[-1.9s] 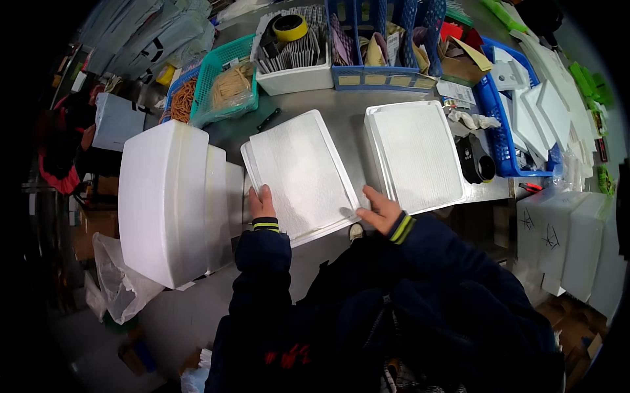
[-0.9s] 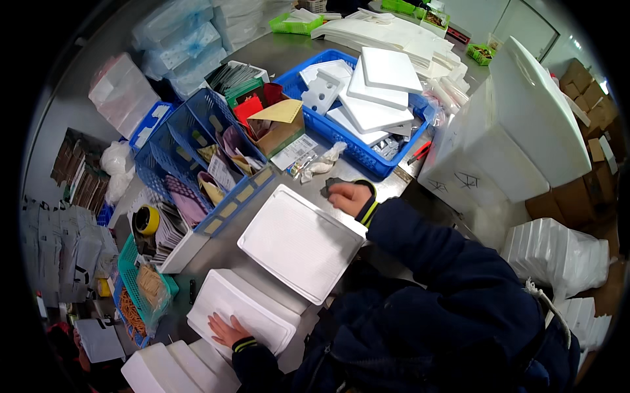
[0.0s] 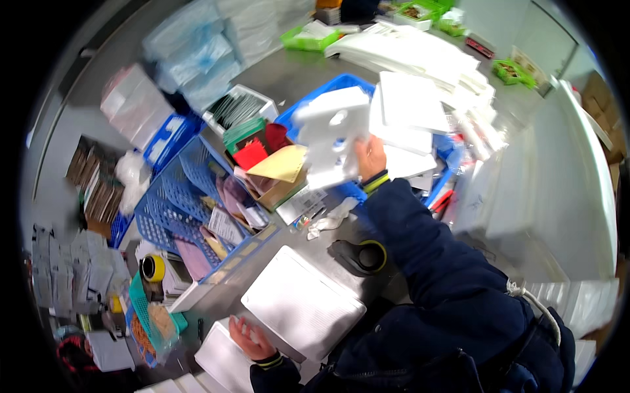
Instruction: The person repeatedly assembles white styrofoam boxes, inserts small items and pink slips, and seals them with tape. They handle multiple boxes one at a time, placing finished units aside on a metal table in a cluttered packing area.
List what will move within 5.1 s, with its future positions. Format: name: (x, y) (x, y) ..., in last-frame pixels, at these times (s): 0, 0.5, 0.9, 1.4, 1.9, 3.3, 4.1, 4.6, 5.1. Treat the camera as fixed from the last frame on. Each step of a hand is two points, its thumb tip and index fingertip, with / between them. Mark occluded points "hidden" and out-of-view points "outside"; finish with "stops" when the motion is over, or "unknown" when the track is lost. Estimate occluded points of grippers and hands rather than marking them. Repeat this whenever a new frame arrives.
white foam insert with holes: (333, 138) (290, 346) outside outside outside hidden hidden hidden hidden
left hand: (255, 330)/(235, 319) (293, 344)/(281, 337) (269, 390)/(260, 382) outside outside outside outside outside outside
right hand: (353, 148)/(354, 139) (317, 320)/(325, 311) (283, 364)/(292, 357) (243, 392)/(247, 387) outside outside outside outside unknown

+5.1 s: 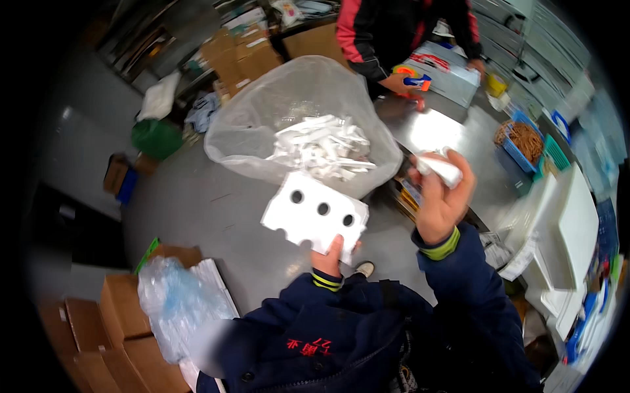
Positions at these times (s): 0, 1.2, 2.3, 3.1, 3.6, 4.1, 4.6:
white foam insert with holes: (315, 216) (549, 317) (540, 265) (525, 262) (542, 268) (548, 270) hidden
white styrofoam lid: hidden hidden hidden (595, 309) (580, 332) (600, 316) (565, 270)
left hand: (339, 239)/(336, 228) (533, 317)/(534, 308) (531, 280)/(541, 264) (526, 265)/(525, 247) (534, 281)/(541, 266) (542, 285)/(547, 272) (560, 274)/(557, 263)
right hand: (418, 173)/(434, 142) (544, 337)/(543, 333) (577, 328)/(575, 330) (585, 322)/(583, 319) (569, 367)/(572, 365) (579, 348)/(582, 348) (555, 309)/(547, 308)

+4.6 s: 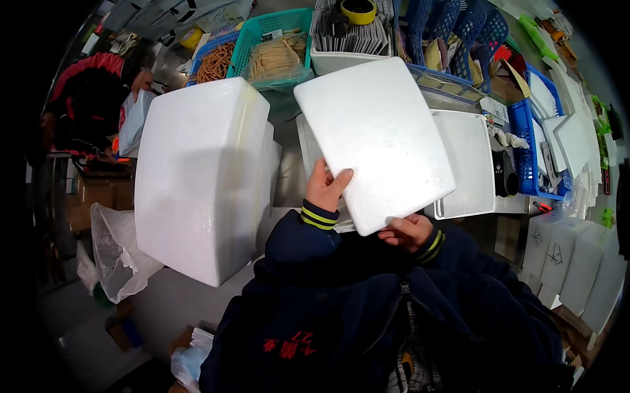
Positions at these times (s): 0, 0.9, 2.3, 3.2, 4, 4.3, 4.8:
white styrofoam box: (313, 162) (363, 169) (360, 173) (360, 173) (360, 173) (360, 173) (354, 167)
white styrofoam lid: (376, 145) (359, 164) (353, 162) stops
stack of sealed styrofoam boxes with labels: (205, 182) (205, 182) (216, 182) (198, 174) (138, 176) stops
left hand: (347, 174)/(338, 155) (388, 99)/(373, 97) (230, 258)/(232, 256) (194, 203)/(210, 194) (203, 257)/(201, 257) (266, 235)/(271, 228) (377, 97)/(367, 79)
right hand: (398, 216)/(390, 217) (391, 215)/(404, 193) (312, 207)/(303, 204) unknown

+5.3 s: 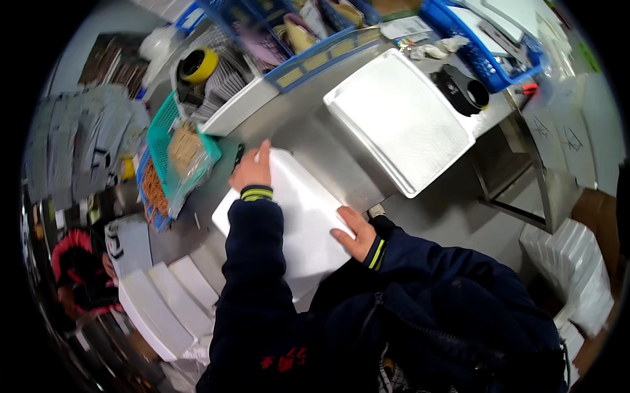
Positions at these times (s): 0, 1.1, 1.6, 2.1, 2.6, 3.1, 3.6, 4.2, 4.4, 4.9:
white styrofoam box: (293, 224) (285, 244) (284, 241) (285, 256) (293, 253) (306, 251) (287, 249) (274, 244) (279, 246) (287, 244)
white styrofoam lid: (290, 216) (275, 238) (276, 238) (281, 248) (274, 247) (293, 248) (281, 249) (258, 241) (262, 244) (268, 240)
black tape dispenser with yellow roll: (461, 90) (340, 161) (297, 173) (305, 196) (308, 194) (369, 282) (362, 288) (301, 172) (299, 179) (295, 180)
left hand: (268, 144)/(256, 153) (264, 177)/(256, 175) (248, 173)/(246, 169) (256, 179)/(250, 194) (313, 235)/(293, 217) (304, 238)/(289, 221) (263, 170)/(259, 166) (298, 209)/(277, 195) (297, 213)/(282, 197) (310, 217)/(284, 197)
right hand: (335, 235)/(340, 213) (373, 153)/(360, 147) (315, 146)/(310, 162) (325, 170)/(317, 187) (324, 169)/(320, 179) (388, 272)/(380, 276) (384, 286)/(371, 278) (314, 149)/(307, 160) (314, 156)/(305, 165) (315, 158)/(306, 164)

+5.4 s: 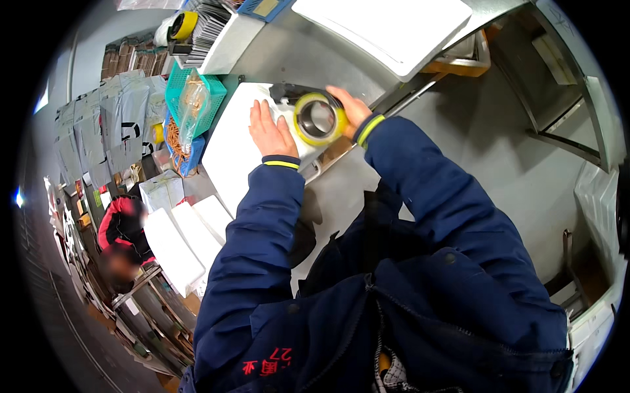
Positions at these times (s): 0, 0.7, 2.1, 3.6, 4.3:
white styrofoam box: (261, 149) (272, 142) (261, 142) (269, 143) (272, 134)
white styrofoam lid: (248, 149) (266, 141) (251, 143) (264, 146) (262, 131)
black tape dispenser with yellow roll: (312, 114) (339, 188) (273, 91) (327, 216) (307, 87)
left hand: (283, 119)/(266, 102) (289, 105)/(296, 92) (272, 137)/(260, 125) (214, 75)/(211, 72) (231, 150)/(220, 147)
right hand: (331, 86)/(325, 94) (367, 181)/(352, 177) (292, 63)/(288, 72) (365, 212)/(350, 211) (331, 58)/(321, 69)

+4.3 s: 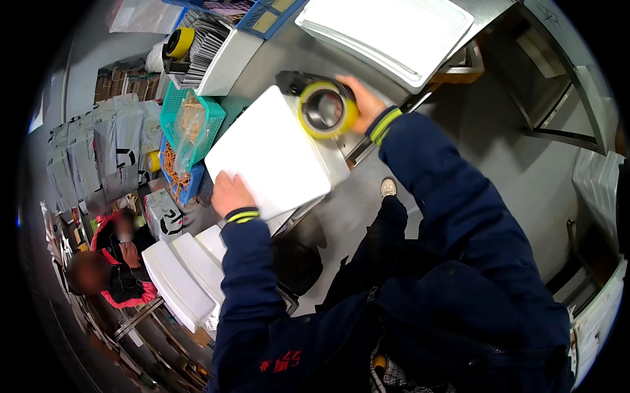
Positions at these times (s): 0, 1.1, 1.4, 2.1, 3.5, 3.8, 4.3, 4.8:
white styrofoam box: (278, 157) (280, 147) (261, 150) (265, 162) hidden hidden hidden hidden
white styrofoam lid: (268, 154) (269, 145) (247, 153) (252, 165) hidden hidden hidden hidden
black tape dispenser with yellow roll: (320, 103) (340, 202) (342, 104) hidden (364, 89) stops
left hand: (237, 174)/(225, 172) (293, 96)/(295, 85) (287, 93)/(284, 85) (331, 179)/(313, 145) (615, 174)/(608, 147) unknown
right hand: (339, 74)/(330, 86) (340, 206)/(352, 203) (352, 131)/(361, 122) (251, 81)/(254, 64) unknown

